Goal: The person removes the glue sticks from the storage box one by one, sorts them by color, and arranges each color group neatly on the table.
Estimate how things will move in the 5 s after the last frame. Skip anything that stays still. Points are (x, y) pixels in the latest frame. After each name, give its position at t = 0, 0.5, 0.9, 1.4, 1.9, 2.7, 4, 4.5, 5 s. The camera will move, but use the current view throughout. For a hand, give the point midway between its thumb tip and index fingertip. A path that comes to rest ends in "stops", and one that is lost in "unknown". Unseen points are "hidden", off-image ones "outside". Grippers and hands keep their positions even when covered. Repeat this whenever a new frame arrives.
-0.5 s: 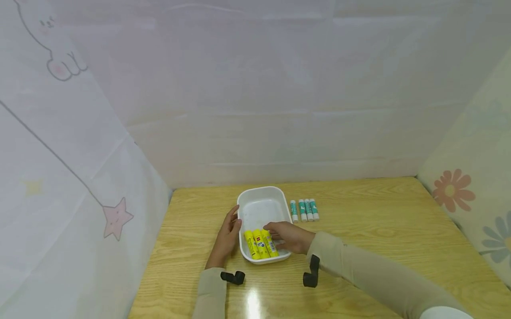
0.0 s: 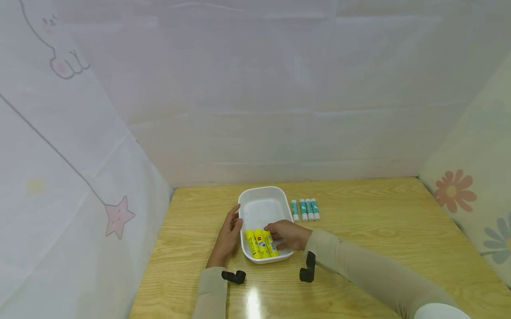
yellow glue stick: (271, 243) (269, 242) (268, 242) (266, 242) (266, 242) (265, 242) (273, 229) (291, 220) (299, 222)
right hand: (259, 231) (260, 233) (260, 232) (259, 234) (258, 235) (257, 236) (267, 219) (284, 212) (294, 213)

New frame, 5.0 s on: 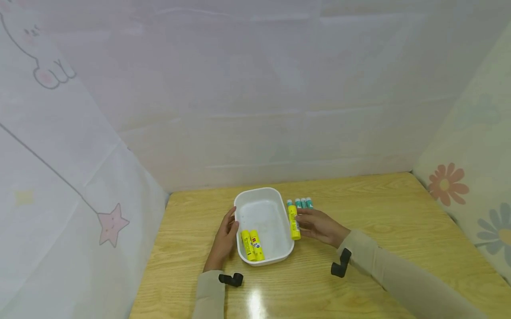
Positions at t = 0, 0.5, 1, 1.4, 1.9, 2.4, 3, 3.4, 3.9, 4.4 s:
yellow glue stick: (294, 222) (297, 234) (297, 239) stops
right hand: (289, 213) (292, 224) (291, 229) (289, 231) (290, 231) (291, 231) (294, 223) (290, 216) (279, 210) (260, 220)

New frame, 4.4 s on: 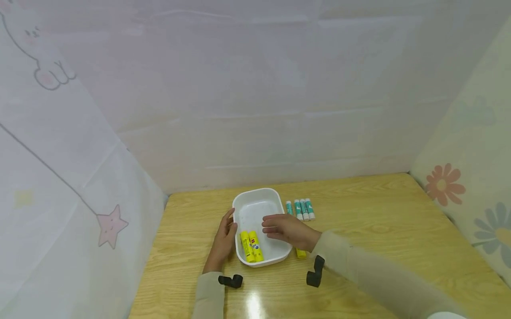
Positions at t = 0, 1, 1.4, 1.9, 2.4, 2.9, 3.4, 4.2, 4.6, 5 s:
right hand: (259, 221) (252, 232) (251, 234) (250, 238) (249, 239) (247, 238) stops

